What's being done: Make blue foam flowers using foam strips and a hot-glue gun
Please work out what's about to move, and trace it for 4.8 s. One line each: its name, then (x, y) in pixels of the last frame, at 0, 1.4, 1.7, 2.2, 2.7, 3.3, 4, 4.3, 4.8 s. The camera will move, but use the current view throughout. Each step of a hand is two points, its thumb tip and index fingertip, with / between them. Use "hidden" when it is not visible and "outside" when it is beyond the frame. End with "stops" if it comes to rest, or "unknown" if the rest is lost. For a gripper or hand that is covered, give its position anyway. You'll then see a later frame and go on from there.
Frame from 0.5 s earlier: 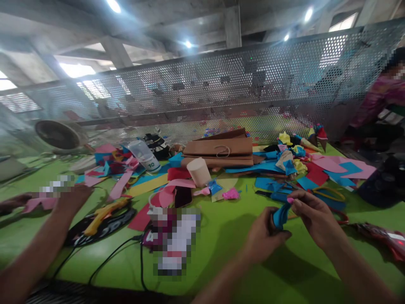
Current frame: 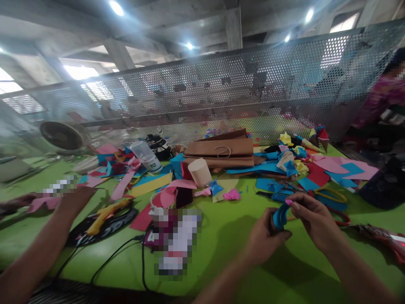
blue foam flower: (280, 217) (280, 220) (280, 220) (281, 219) (281, 219) (277, 218) (279, 225) (280, 226) (279, 223)
small pink clay ball: (289, 202) (290, 205) (290, 205) (291, 206) (290, 205) (285, 208) (283, 209) (286, 211) (285, 208)
left hand: (291, 236)/(283, 217) (293, 240)/(284, 219) (292, 239)/(284, 218) (293, 237)/(283, 216) (292, 240)/(284, 218) (279, 219)/(283, 213) (274, 215)/(283, 218) (279, 218)/(285, 217) (278, 218)/(284, 217)
right hand: (290, 203)/(289, 200) (289, 208)/(288, 201) (289, 207)/(290, 208) (293, 209)/(289, 207) (290, 209)/(290, 209) (285, 212)/(288, 213) (285, 218)/(283, 202) (286, 214)/(283, 209) (286, 214)/(280, 199)

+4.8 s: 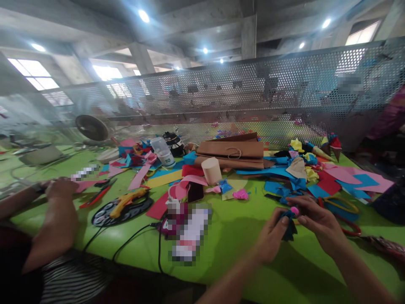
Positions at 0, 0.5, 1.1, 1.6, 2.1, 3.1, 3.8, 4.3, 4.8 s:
blue foam flower: (289, 224) (287, 218) (281, 215) (269, 206) (277, 204) (275, 209) (273, 214) stops
small pink clay ball: (294, 210) (294, 210) (281, 199) (264, 193) (274, 188) (274, 192) stops
left hand: (289, 218)/(293, 218) (292, 221)/(294, 214) (282, 219)/(285, 207) (281, 213)/(274, 197) (277, 210)/(275, 201) (266, 199)/(270, 192) (272, 195)/(276, 198) (273, 195)/(275, 197) (275, 194)/(272, 195)
right hand: (295, 216)/(290, 201) (295, 213)/(293, 210) (297, 209)/(289, 196) (275, 223)/(273, 209) (275, 227)/(274, 214) (272, 228)/(273, 220) stops

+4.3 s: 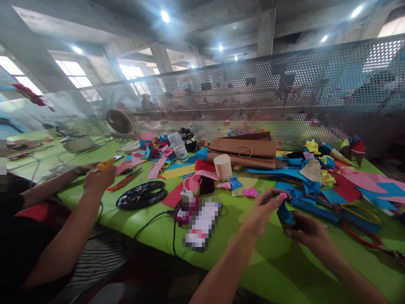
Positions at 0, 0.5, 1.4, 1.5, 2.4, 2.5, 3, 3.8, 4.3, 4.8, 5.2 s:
blue foam flower: (285, 214) (286, 214) (291, 211) (292, 211) (296, 205) (296, 202) (286, 207) (293, 215) (293, 212) stops
small pink clay ball: (283, 196) (284, 195) (287, 193) (287, 193) (294, 188) (293, 186) (290, 191) (299, 201) (304, 203) stops
left hand: (287, 195)/(288, 197) (288, 194)/(285, 195) (290, 194)/(293, 195) (290, 194)/(294, 195) (293, 200)/(290, 191) (301, 211)/(297, 197) (290, 212)/(290, 203) (297, 226)/(298, 214) (303, 228)/(296, 209) (299, 226)/(293, 206) (300, 226)/(294, 207)
right hand: (284, 230)/(284, 224) (284, 228)/(284, 222) (287, 227)/(287, 221) (288, 227)/(287, 221) (290, 224)/(290, 220) (289, 223)/(290, 219) (313, 203)/(308, 196) (301, 204)/(300, 202) (306, 204)/(303, 196) (300, 205)/(300, 204) (303, 206)/(296, 199)

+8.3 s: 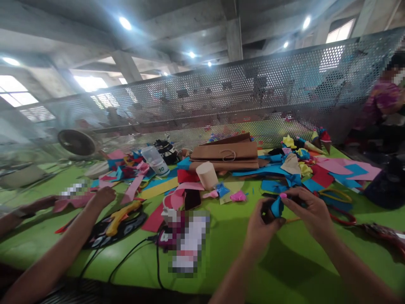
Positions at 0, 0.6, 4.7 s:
blue foam flower: (276, 208) (275, 208) (264, 212)
small pink clay ball: (283, 196) (282, 196) (266, 199)
left hand: (288, 220)/(276, 203) (286, 219)/(276, 203) (210, 194)/(212, 187)

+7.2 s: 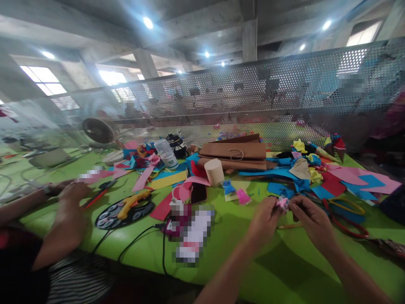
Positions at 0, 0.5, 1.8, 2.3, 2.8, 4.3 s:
left hand: (282, 207)/(280, 214) (284, 206)/(282, 216) (284, 204)/(278, 205) (284, 210)/(280, 213) (284, 209)/(282, 218) (279, 208)/(279, 210)
right hand: (290, 204)/(288, 210) (287, 208)/(285, 205) (287, 210)/(285, 200) (284, 211)/(284, 209) (286, 212)/(288, 213) (294, 203)/(291, 199)

